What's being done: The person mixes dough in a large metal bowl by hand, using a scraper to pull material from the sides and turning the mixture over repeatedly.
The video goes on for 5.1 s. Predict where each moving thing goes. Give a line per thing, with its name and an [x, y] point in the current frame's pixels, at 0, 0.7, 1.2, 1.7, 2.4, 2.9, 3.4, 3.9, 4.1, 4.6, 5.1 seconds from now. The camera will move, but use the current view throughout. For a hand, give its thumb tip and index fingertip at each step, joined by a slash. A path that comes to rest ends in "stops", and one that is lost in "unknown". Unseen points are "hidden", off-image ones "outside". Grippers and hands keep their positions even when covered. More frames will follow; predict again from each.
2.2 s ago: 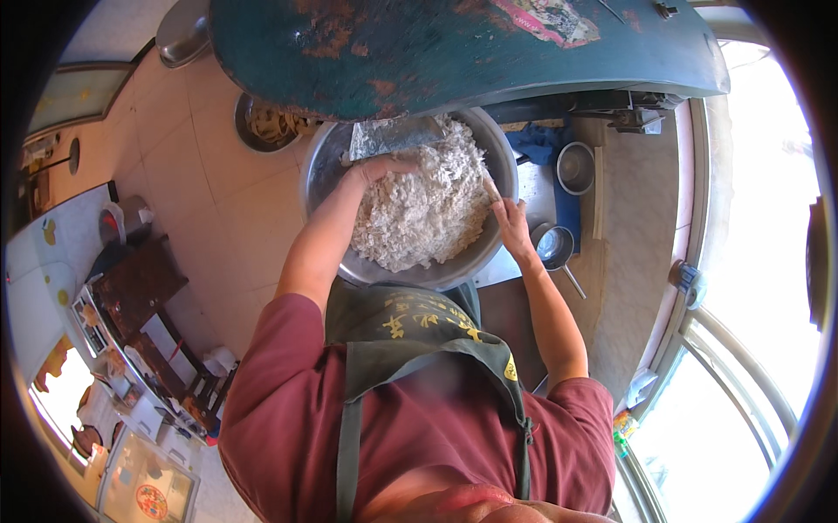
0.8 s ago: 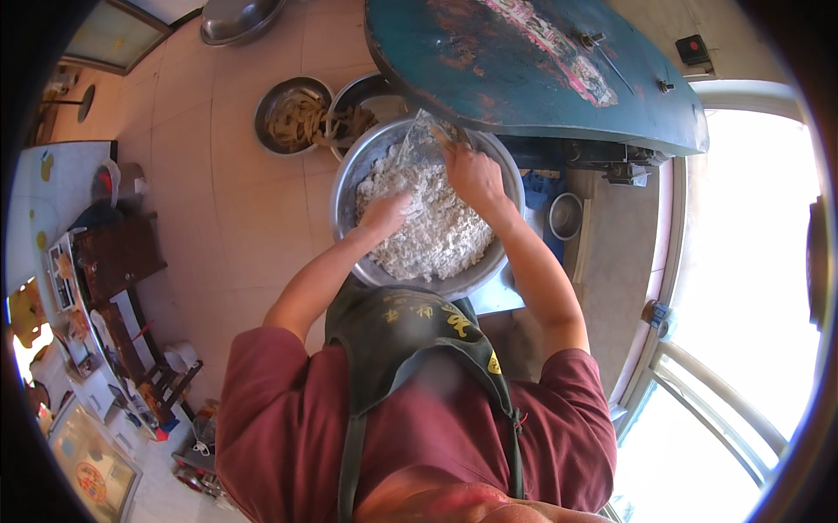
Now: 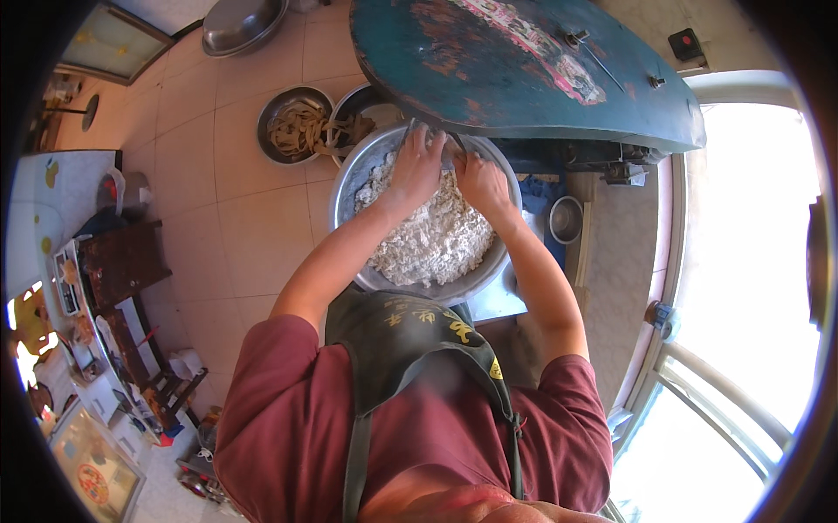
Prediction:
short wooden stick: [454, 148] [429, 139] [432, 131] [436, 134] [433, 133] [438, 149] [434, 152] [445, 138] [437, 153] [433, 134] [426, 147]
left hand: [434, 163]/[439, 137] [431, 241]/[433, 207] [415, 221]/[425, 205] [412, 211]/[426, 196] [430, 200]/[422, 170] [425, 157]/[422, 143] [381, 209]/[374, 188] [429, 201]/[407, 194] [414, 249]/[412, 213] [412, 224]/[426, 206] [416, 219]/[429, 201]
right hand: [460, 160]/[469, 165] [441, 149]/[432, 135] [430, 142]/[437, 132] [450, 156]/[441, 128] [438, 144]/[444, 145] [450, 162]/[458, 168] [446, 161]/[442, 149] [447, 149]/[450, 139] [447, 164]/[443, 151] [440, 143]/[438, 134] [426, 155]/[430, 135]

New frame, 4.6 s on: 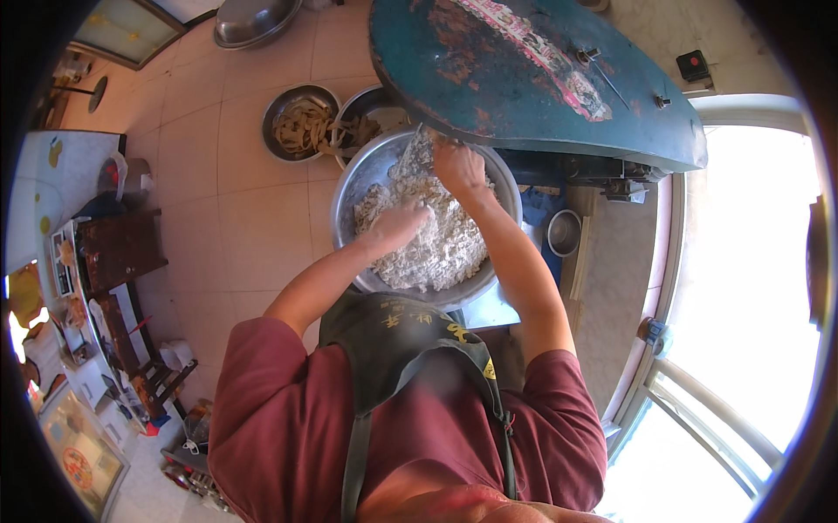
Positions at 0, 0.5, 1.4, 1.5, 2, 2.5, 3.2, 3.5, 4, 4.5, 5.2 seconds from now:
short wooden stick: [439, 141] [431, 153] [425, 151] [438, 138] [449, 147] [459, 164] [445, 148] [443, 145] [431, 157] [460, 154] [453, 146]
left hand: [411, 229]/[427, 212] [416, 225]/[430, 207] [429, 220]/[426, 205] [439, 208]/[436, 192] [444, 203]/[455, 195] [476, 206]/[476, 192] [424, 229]/[437, 214] [430, 216]/[447, 206] [425, 220]/[441, 205] [433, 166]/[449, 149] [402, 229]/[419, 216]
right hand: [444, 151]/[443, 141] [430, 162]/[436, 142] [433, 163]/[428, 146] [439, 148]/[439, 137] [457, 155]/[463, 161] [473, 180]/[479, 183] [447, 153]/[458, 160] [445, 151]/[450, 151] [437, 156]/[450, 162] [463, 158]/[475, 168] [462, 161]/[471, 168]

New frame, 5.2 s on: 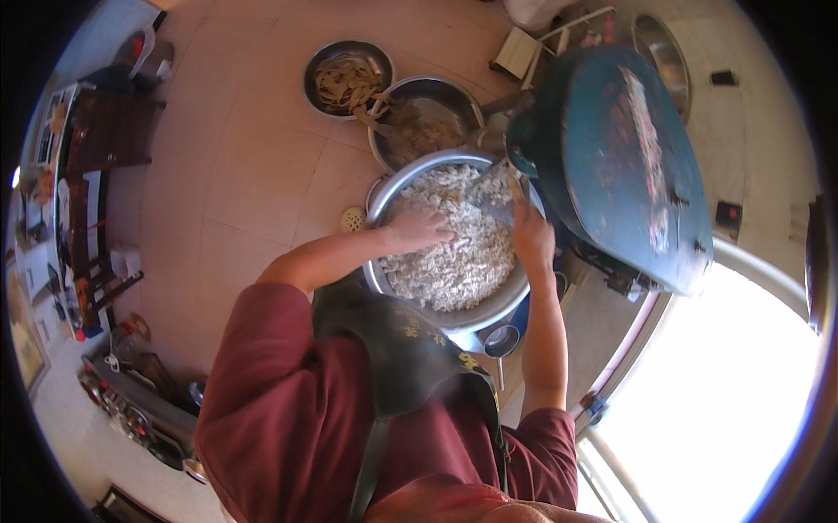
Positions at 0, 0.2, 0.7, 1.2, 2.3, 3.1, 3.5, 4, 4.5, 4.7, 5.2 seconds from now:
short wooden stick: [516, 191] [515, 189] [526, 191] [500, 197] [526, 203] [513, 212] [492, 193] [514, 186] [485, 189] [498, 209] [525, 253]
crumbly white dough: [446, 245] [445, 244] [445, 237] [446, 240] [461, 262] [441, 251] [447, 251] [449, 248] [446, 248] [453, 254] [445, 249]
left hand: [428, 240]/[449, 234] [466, 234]/[455, 236] [477, 255]/[488, 244] [466, 253]/[474, 240] [498, 201]/[518, 193] [456, 225]/[475, 225] [449, 234]/[465, 232] [453, 258]/[454, 242] [453, 244]/[450, 234] [470, 226]/[478, 216] [415, 204]/[415, 192]
right hand: [519, 209]/[521, 217] [523, 209]/[525, 222] [525, 207]/[528, 213] [506, 212]/[512, 217] [530, 212]/[527, 218] [514, 219]/[512, 229] [500, 202]/[498, 193] [514, 190]/[515, 195] [492, 198]/[492, 189] [507, 183]/[505, 188] [529, 272]/[529, 268]

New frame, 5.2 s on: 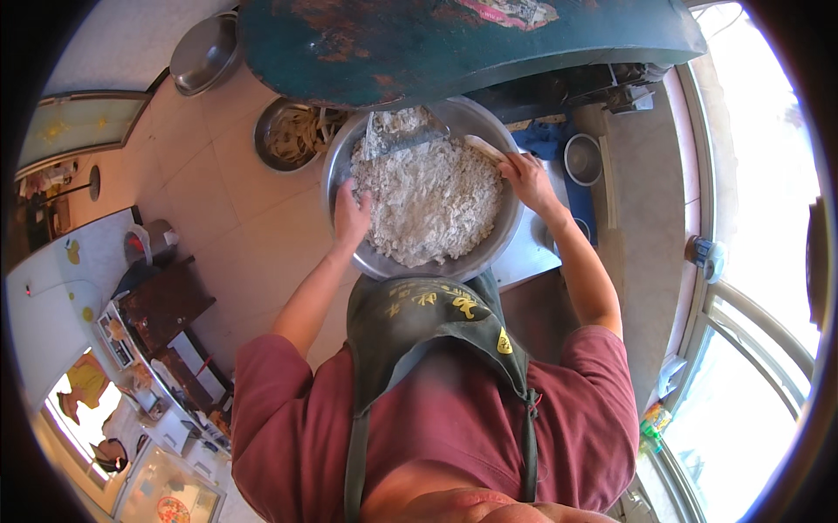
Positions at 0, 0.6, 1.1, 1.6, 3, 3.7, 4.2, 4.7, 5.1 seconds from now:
short wooden stick: [484, 149] [482, 161] [481, 163] [484, 162] [370, 95] [373, 97] [362, 112] [367, 107] [402, 109]
left hand: [367, 188]/[362, 180] [416, 165]/[413, 172] [429, 221]/[438, 176] [438, 145]/[422, 148] [402, 184]/[400, 169] [402, 191]/[402, 179] [411, 203]/[406, 187] [407, 186]/[402, 171] [392, 142]/[392, 117]
right hand: [501, 164]/[504, 159] [496, 180]/[498, 174] [495, 181]/[498, 174] [494, 181]/[497, 176] [388, 119]/[396, 111] [386, 122]/[392, 114] [376, 134]/[383, 123] [382, 129]/[385, 120] [410, 133]/[416, 121]

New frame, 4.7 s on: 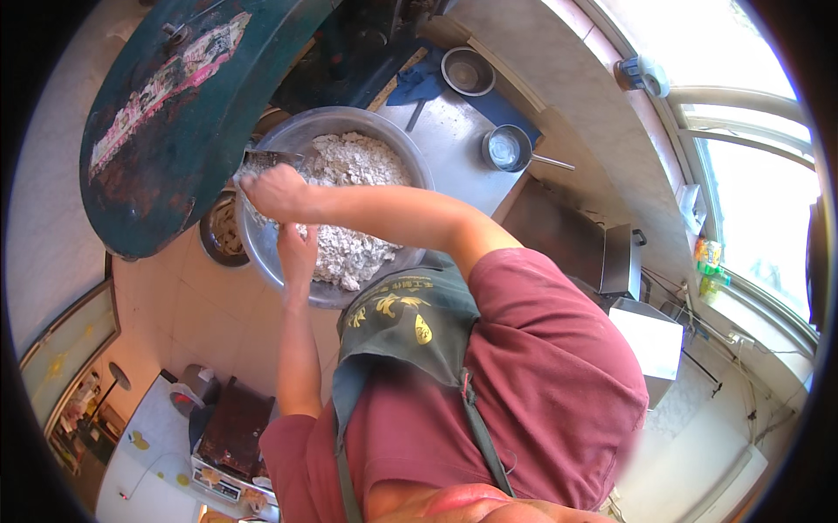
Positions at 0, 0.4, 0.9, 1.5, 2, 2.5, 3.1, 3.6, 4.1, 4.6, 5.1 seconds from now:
short wooden stick: [245, 180] [269, 161] [271, 165] [283, 179] [262, 169] [272, 161] [368, 194] stops
small steel saucepan with long handle: [507, 149] [507, 149] [507, 149] [507, 149] [507, 149] [507, 149] [507, 149] [506, 159] [506, 137] [492, 95] [487, 90]
left hand: [314, 220]/[303, 210] [275, 196]/[260, 178] [362, 250]/[358, 211] [348, 218]/[339, 192] [333, 214]/[323, 198] [306, 204]/[298, 189] [269, 177]/[264, 167] [266, 194]/[262, 182] [268, 199]/[268, 189] [265, 210]/[266, 200] [267, 216]/[269, 208]
right hand: [258, 194]/[258, 183] [278, 180]/[277, 167] [278, 175]/[280, 171] [285, 184]/[283, 171] [272, 178]/[262, 170] [285, 173]/[282, 160] [407, 190]/[406, 177] [508, 176]/[501, 179] [508, 159]/[504, 157] [496, 116]/[492, 113] [491, 107]/[485, 106]

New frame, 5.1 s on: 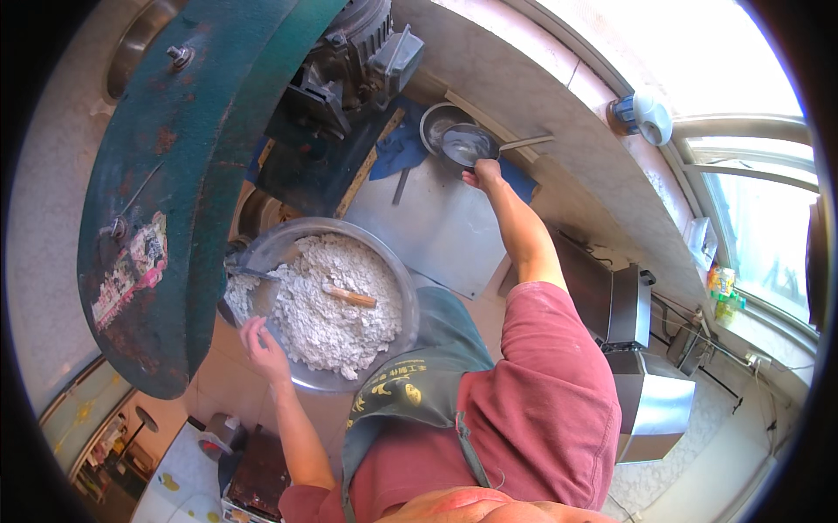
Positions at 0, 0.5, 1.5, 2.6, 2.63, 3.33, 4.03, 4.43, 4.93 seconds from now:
small steel saucepan with long handle: [469, 146] [461, 148] [445, 207] [433, 216] stops
blue cloth rag: [398, 150] [398, 150] [398, 150] [417, 149] [423, 152] [458, 177] [487, 206] stops
left hand: [261, 329]/[262, 321] [261, 333]/[261, 325] [282, 341]/[286, 333] [299, 335]/[304, 329] [301, 333]/[306, 328] [298, 330]/[304, 323] [298, 328]/[303, 322] [319, 336]/[305, 316] [340, 331]/[322, 302]
right hand: [476, 164]/[470, 162] [476, 158]/[467, 158] [453, 229]/[453, 216] [437, 155]/[445, 147] [446, 158]/[453, 150] [471, 183]/[461, 177] [500, 226]/[499, 209] [451, 273]/[445, 262] [354, 301]/[357, 283]

